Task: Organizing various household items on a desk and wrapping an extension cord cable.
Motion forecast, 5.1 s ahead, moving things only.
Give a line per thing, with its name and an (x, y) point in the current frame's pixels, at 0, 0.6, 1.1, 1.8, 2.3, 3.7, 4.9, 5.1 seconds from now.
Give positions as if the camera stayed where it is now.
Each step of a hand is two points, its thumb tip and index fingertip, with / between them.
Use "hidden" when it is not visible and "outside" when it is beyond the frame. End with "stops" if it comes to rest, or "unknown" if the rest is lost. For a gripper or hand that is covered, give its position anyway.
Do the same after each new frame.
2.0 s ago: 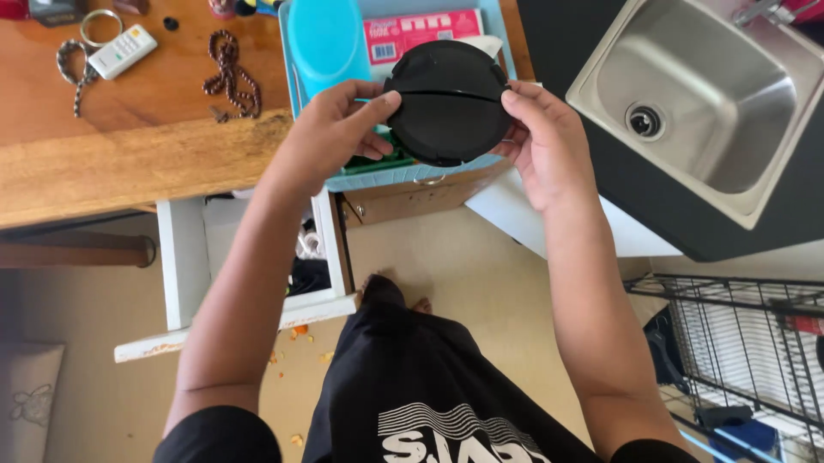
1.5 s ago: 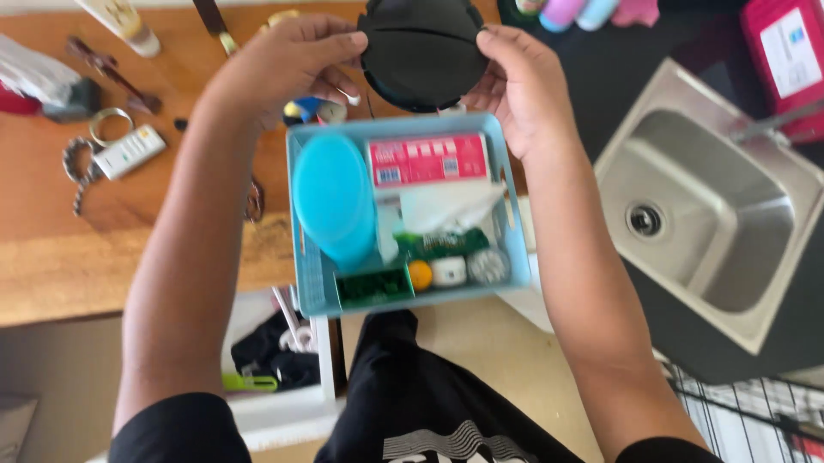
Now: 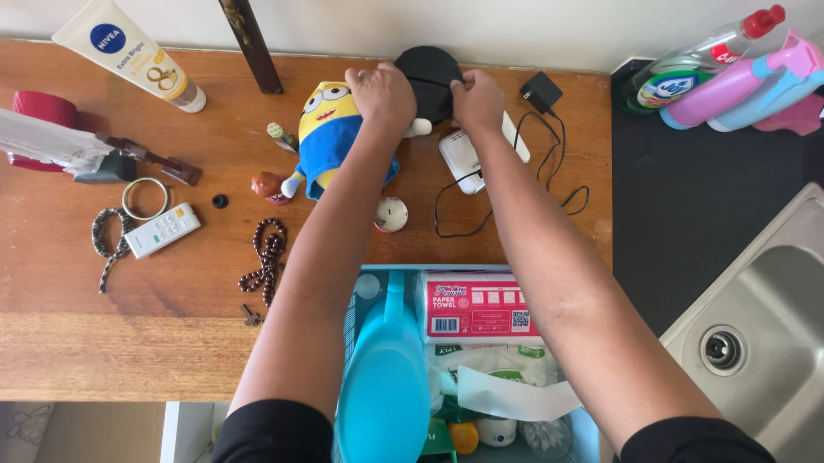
round black container: (427, 82) (421, 102) (414, 123) hidden hidden hidden hidden hidden
Minion plush toy: (333, 138) (333, 138) (333, 138) hidden hidden (333, 139) (129, 315) (114, 394)
left hand: (394, 89)/(382, 79) (403, 119)/(392, 88) (253, 269)/(251, 257) (301, 459)/(290, 441) outside/(255, 450) (332, 157)/(337, 157) (167, 314)/(172, 306) (140, 397)/(154, 358)
right hand: (452, 81)/(457, 82) (471, 89)/(477, 94) (600, 234)/(581, 224) outside outside (247, 365)/(271, 337) (237, 317)/(291, 274) (219, 376)/(274, 313)

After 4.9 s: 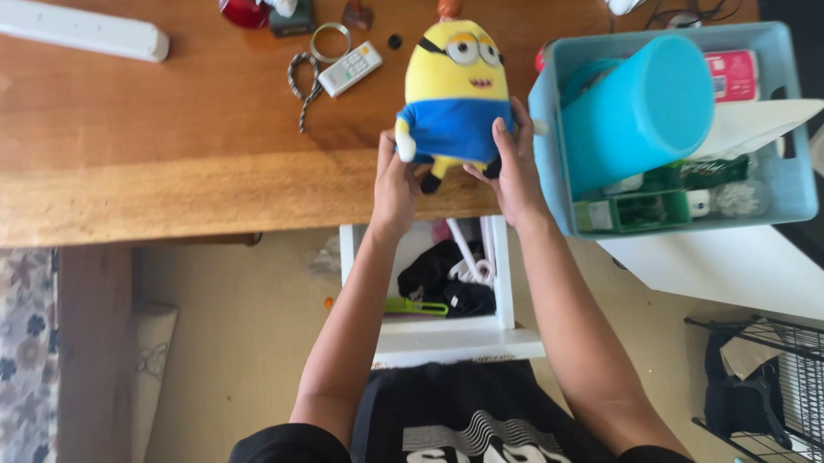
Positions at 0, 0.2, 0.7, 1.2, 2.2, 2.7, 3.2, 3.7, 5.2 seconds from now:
Minion plush toy: (456, 98) (449, 167) (409, 265) (384, 234) (378, 232) (370, 241) stops
braided black-and-white cord: (304, 85) (304, 85) (304, 85) (304, 85) (304, 85) (304, 85) (337, 128) (376, 179) (372, 297)
left hand: (406, 143)/(410, 136) (394, 215)/(392, 187) (402, 274)/(375, 239) (399, 265)/(399, 231) (396, 250)/(399, 242) (326, 149)/(327, 147) (313, 97)/(312, 105) (386, 201)/(381, 196) (395, 271)/(390, 256)
right hand: (503, 122)/(512, 103) (482, 180)/(500, 139) (429, 283)/(446, 241) (407, 263)/(414, 234) (424, 257)/(431, 235) (443, 182)/(439, 170) (427, 149)/(426, 147) (418, 171)/(417, 167) (426, 289)/(425, 273)

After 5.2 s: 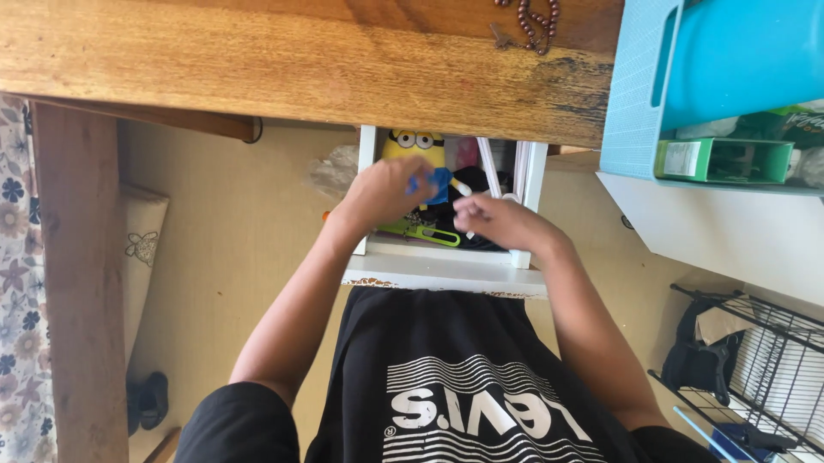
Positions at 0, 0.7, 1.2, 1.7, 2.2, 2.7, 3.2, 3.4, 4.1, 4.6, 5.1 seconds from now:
white desk drawer: (447, 213) (447, 213) (454, 185) (464, 141) (465, 140) (465, 140) (465, 140) (465, 140) hidden hidden hidden
light blue basket of household items: (718, 93) (718, 93) (718, 93) (718, 93) (718, 93) (718, 93) (719, 67) (719, 65) (424, 85) (229, 45) (282, 64)
left hand: (431, 193)/(425, 176) (368, 259)/(375, 266) (373, 238)/(382, 238) (366, 147)/(377, 138) (407, 147)/(426, 144) (602, 79)/(608, 70) (648, 48)/(645, 33) (643, 46)/(642, 30) (308, 64)/(301, 61) (5, 31)/(23, 21) (585, 67)/(573, 19)
right hand: (459, 219)/(457, 203) (547, 263)/(576, 260) (543, 249)/(525, 239) (554, 158)/(544, 151) (546, 154)/(558, 140) outside outside outside (602, 93)/(593, 105) (380, 58)/(389, 73) (613, 92)/(596, 80)

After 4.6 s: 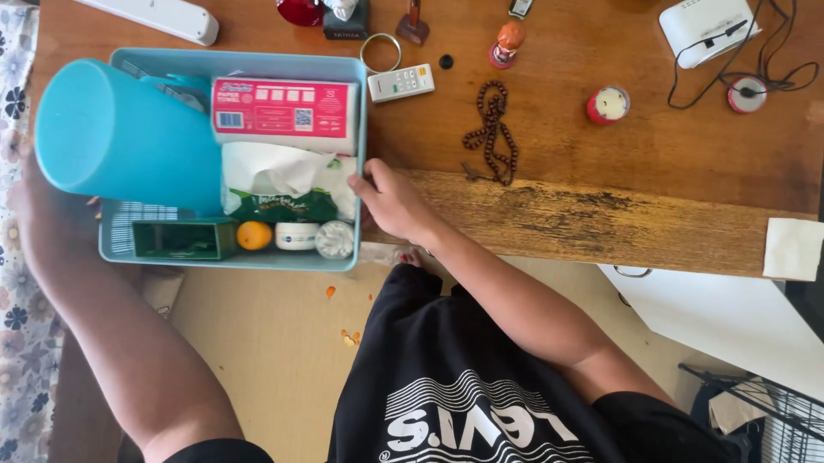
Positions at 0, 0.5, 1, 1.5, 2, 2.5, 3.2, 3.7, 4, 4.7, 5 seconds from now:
light blue basket of household items: (232, 159) (344, 160) stops
small red candle jar: (608, 105) (608, 105) (609, 118) (627, 130) (630, 139) (631, 127) (621, 82) outside outside outside outside
round patterned candle lid: (747, 94) (747, 94) (758, 93) (714, 145) (661, 123) (652, 115) (633, 71) outside outside outside outside
left hand: (50, 160)/(65, 148) (522, 193)/(509, 155) (617, 139)/(594, 95) (635, 150)/(616, 109) (615, 145)/(619, 106) (621, 142)/(637, 109) (600, 108)/(610, 76) (592, 9)/outside outside outside (618, 1)/outside
right hand: (352, 179)/(363, 186) (563, 198)/(549, 185) (714, 104)/(768, 87) (676, 158)/(689, 139) (620, 146)/(645, 103) (626, 133)/(644, 100) (623, 100)/(630, 76) outside outside outside outside

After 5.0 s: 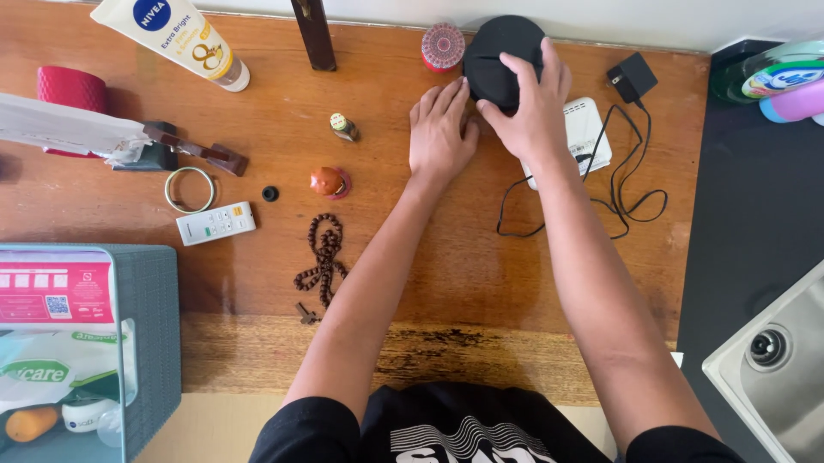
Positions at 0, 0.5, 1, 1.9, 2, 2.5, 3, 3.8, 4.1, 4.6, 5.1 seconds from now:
round black container: (506, 60) (505, 63) (501, 74) (502, 71) (502, 73) (502, 70) (484, 96) stops
Nivea lotion tube: (174, 39) (174, 39) (174, 39) (174, 39) (174, 39) (174, 39) (174, 39) (174, 39) (174, 39) (232, 45) (224, 41)
large dark wooden crucifix: (314, 33) (314, 33) (314, 33) (314, 33) (314, 33) (314, 33) (314, 33) (314, 33) (314, 33) (331, 4) (371, 3)
left hand: (468, 123)/(463, 81) (468, 123)/(469, 106) (470, 101)/(455, 79) (470, 99)/(457, 77) (471, 100)/(456, 77) (472, 100)/(455, 75) (460, 170)/(455, 152) (270, 192)/(273, 183) (193, 59)/(110, 24) (225, 33)/(217, 7) (221, 25)/outside
right hand: (482, 108)/(505, 58) (483, 102)/(513, 60) (520, 72)/(543, 48) (549, 73)/(545, 57) (549, 73)/(545, 57) (549, 70)/(546, 53) (561, 140)/(565, 130) (379, 174)/(383, 166) (359, 88)/(367, 71) (336, 63)/(348, 30) (384, 51)/(384, 39)

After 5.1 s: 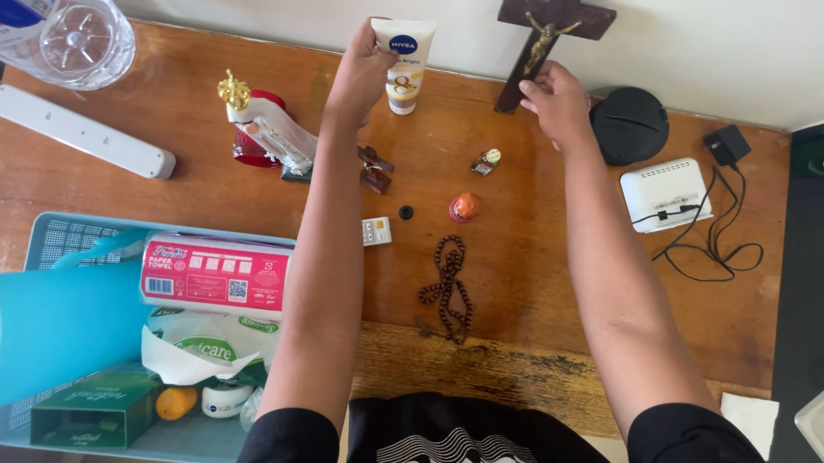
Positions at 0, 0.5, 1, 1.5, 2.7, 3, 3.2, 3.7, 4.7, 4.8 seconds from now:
Nivea lotion tube: (403, 63) (393, 61) (388, 57) (369, 86) stops
large dark wooden crucifix: (543, 39) (556, 41) (557, 42) (544, 67) stops
small wooden standing crucifix: (373, 168) (373, 168) (373, 168) (373, 168) (457, 78) (450, 79) (448, 78) (446, 73) (437, 70) (437, 68)
left hand: (397, 50)/(399, 25) (384, 53)/(384, 18) (375, 49)/(375, 16) (366, 93)/(342, 57) (461, 152)/(459, 112) (458, 144)/(448, 107) (455, 142)/(447, 106) (454, 141)/(447, 105) (449, 133)/(443, 99) (450, 133)/(443, 98)
right hand: (523, 82)/(522, 72) (532, 82)/(533, 77) (543, 88)/(551, 64) (460, 184)/(463, 158) (463, 74)/(468, 57) (458, 67)/(457, 54) (456, 69)/(457, 57) (460, 78)/(461, 59) (513, 101)/(535, 100) (515, 100)/(537, 100)

